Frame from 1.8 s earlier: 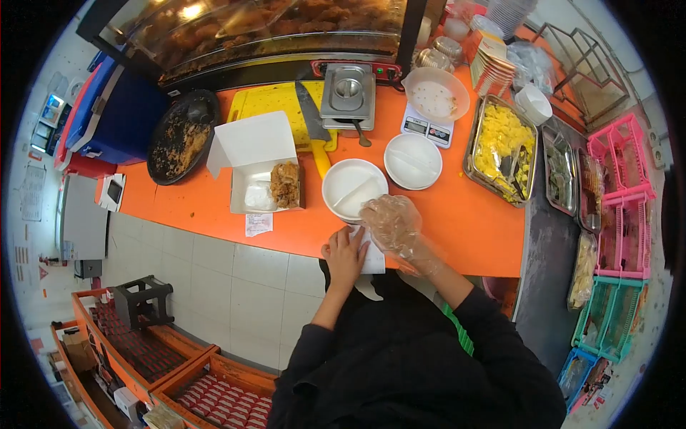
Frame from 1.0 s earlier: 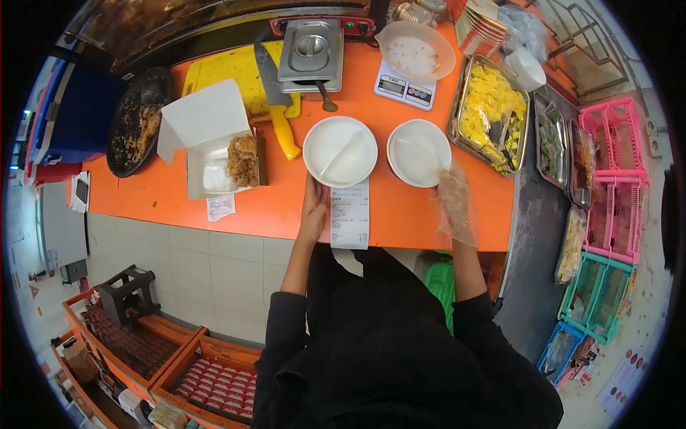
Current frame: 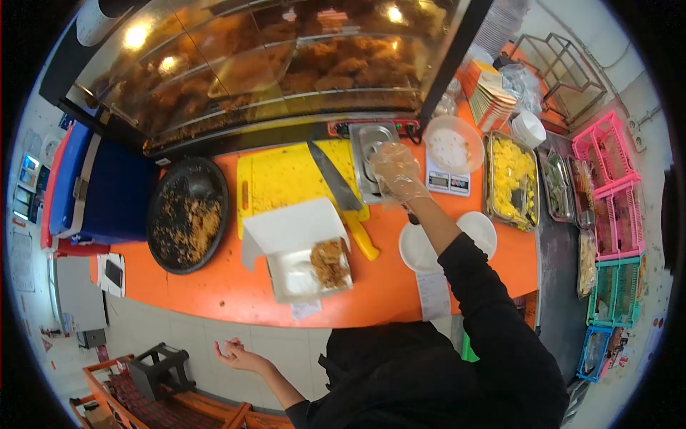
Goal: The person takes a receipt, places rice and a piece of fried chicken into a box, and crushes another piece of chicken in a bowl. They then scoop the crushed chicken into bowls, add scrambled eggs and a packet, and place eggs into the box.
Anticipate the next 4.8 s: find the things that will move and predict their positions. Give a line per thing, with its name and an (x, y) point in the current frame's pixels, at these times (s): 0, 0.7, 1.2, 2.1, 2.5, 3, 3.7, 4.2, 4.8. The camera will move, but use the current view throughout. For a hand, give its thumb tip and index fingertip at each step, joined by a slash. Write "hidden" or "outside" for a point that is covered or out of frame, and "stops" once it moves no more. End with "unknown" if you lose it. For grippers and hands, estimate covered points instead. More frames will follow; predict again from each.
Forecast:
white divided bowl: (477, 235) (477, 235) (474, 233) (449, 140) (463, 150) stops
steel pan lid: (376, 156) (297, 180) stops
black serving spoon: (412, 216) (412, 216) (412, 216) (412, 216) (412, 216) (412, 216) (381, 172) (398, 157) (379, 157)
white digital kitchen scale: (448, 176) (448, 176) (448, 176) (448, 176) (448, 189) (450, 193) stops
translucent plastic bowl: (453, 145) (453, 145) (453, 145) (453, 145) (453, 158) (460, 162) stops
left hand: (224, 344)/(217, 341) (229, 286)/(217, 282) (452, 200)/(448, 188) (421, 144)/(420, 150) (430, 151)/(427, 158) (419, 164)/(414, 167) (383, 275)/(379, 261) (377, 216)/(372, 210) (373, 204)/(367, 200)
right hand: (378, 158)/(385, 158) (310, 174)/(312, 173) (489, 238)/(483, 238) (470, 179)/(481, 163) (451, 197)/(466, 183) (469, 194)/(476, 184) (387, 188)/(391, 185) (415, 165)/(413, 159) (392, 175)/(387, 165)

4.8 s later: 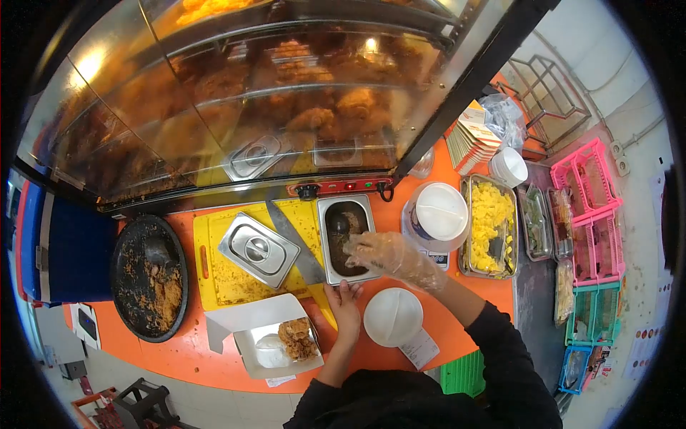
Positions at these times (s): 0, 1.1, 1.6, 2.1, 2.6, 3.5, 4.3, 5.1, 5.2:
rectangular steel pan of shredded meat: (348, 238) (347, 239) (349, 239) (349, 240) (349, 238) (359, 240) (378, 240) stops
black serving spoon: (346, 236) (352, 268) (375, 252) (356, 236) (365, 273) (387, 264) (428, 257) (489, 243) (473, 252)
left hand: (341, 281)/(334, 272) (339, 281)/(337, 272) (340, 279)/(339, 270) (340, 279)/(338, 269) (341, 280)/(335, 271) (345, 279)/(341, 268) (353, 272)/(351, 262) (351, 272)/(345, 261) (351, 273)/(345, 261)
right hand: (361, 260)/(356, 248) (384, 300)/(366, 277) (387, 294)/(396, 246) (354, 243)/(355, 233) (368, 275)/(357, 265) (414, 255)/(400, 259) (452, 256)/(442, 257) (497, 248)/(490, 243) (479, 262)/(479, 252)

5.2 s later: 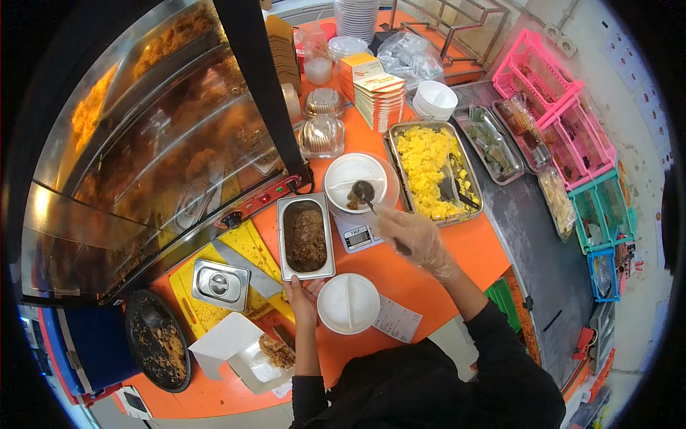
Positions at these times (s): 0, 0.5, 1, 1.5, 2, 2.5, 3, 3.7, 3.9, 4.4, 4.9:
black serving spoon: (378, 217) (340, 241) (319, 255) (347, 243) (313, 266) (346, 250) (297, 277) (350, 240) (343, 253) (350, 249) (358, 215)
right hand: (394, 223)/(388, 214) (343, 243)/(339, 245) (316, 268)/(307, 255) (362, 233)/(355, 237) (319, 282)/(304, 269) (356, 241)/(351, 242) (290, 290)/(288, 276) (367, 239)/(360, 241) (363, 252)/(352, 250) (366, 245)/(354, 252) (391, 205)/(378, 209)

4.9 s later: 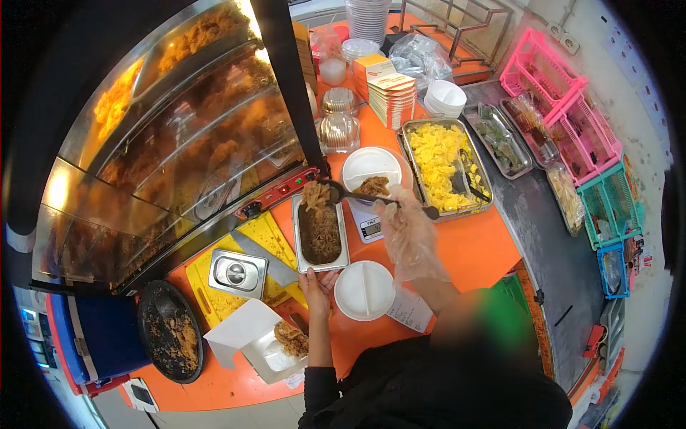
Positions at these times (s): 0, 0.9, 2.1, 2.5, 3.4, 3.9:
white divided bowl: (372, 175) (372, 175) (372, 175) (372, 175) (372, 173) (448, 263)
black serving spoon: (375, 201) (432, 175) (415, 195) (426, 178) (317, 261) (317, 261)
left hand: (308, 269)/(306, 259) (307, 269)/(304, 260) (307, 269)/(304, 260) (307, 269)/(305, 259) (310, 297)/(309, 294) (377, 330)/(361, 326)
right hand: (406, 189)/(394, 193) (456, 168)/(449, 170) (421, 202)/(417, 193) (450, 172)/(444, 173) (392, 173)/(392, 177) (466, 258)/(466, 254)

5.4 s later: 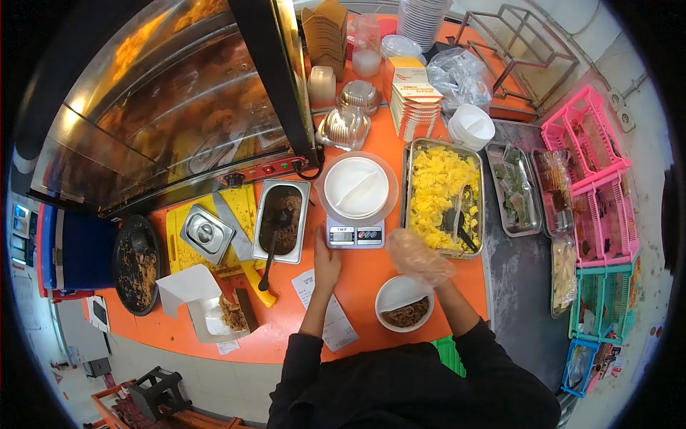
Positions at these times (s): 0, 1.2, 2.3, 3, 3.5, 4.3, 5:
black serving spoon: (272, 250) (272, 250) (291, 203) (271, 238) (292, 219) (294, 228) (307, 246)
left hand: (336, 248)/(322, 227) (287, 335)/(282, 316) (261, 255)/(265, 254) (265, 256)/(268, 253) stops
right hand: (392, 245)/(393, 246) (381, 253)/(384, 244) (282, 187)/(278, 197) (273, 247)/(257, 239) (282, 232)/(271, 214) (276, 234)/(277, 233) (287, 239)/(284, 240)

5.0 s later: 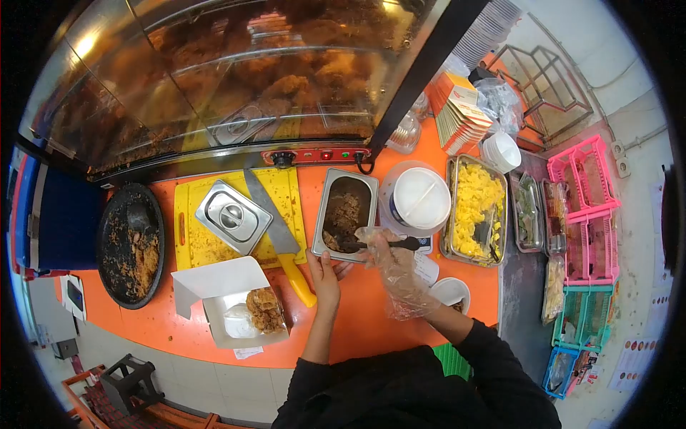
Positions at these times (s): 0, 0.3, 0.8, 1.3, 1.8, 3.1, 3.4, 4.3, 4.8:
black serving spoon: (381, 245) (385, 248) (388, 237) (393, 243) (475, 227) (452, 238) (461, 233) (470, 209) (377, 224)
left hand: (324, 252)/(319, 244) (323, 249)/(321, 245) (320, 259)/(305, 251) (322, 263)/(317, 254) (314, 278)/(311, 272) (413, 241)/(411, 220) (407, 242)/(407, 227) (319, 272)/(315, 264) (318, 253)/(320, 251)
right hand: (378, 236)/(365, 236) (401, 238)/(387, 238) (419, 238)/(405, 237) (423, 241)/(412, 244) (499, 232)/(490, 227) (468, 262)/(468, 247) (472, 248)/(472, 235) (503, 217)/(486, 211) (390, 224)/(384, 209)

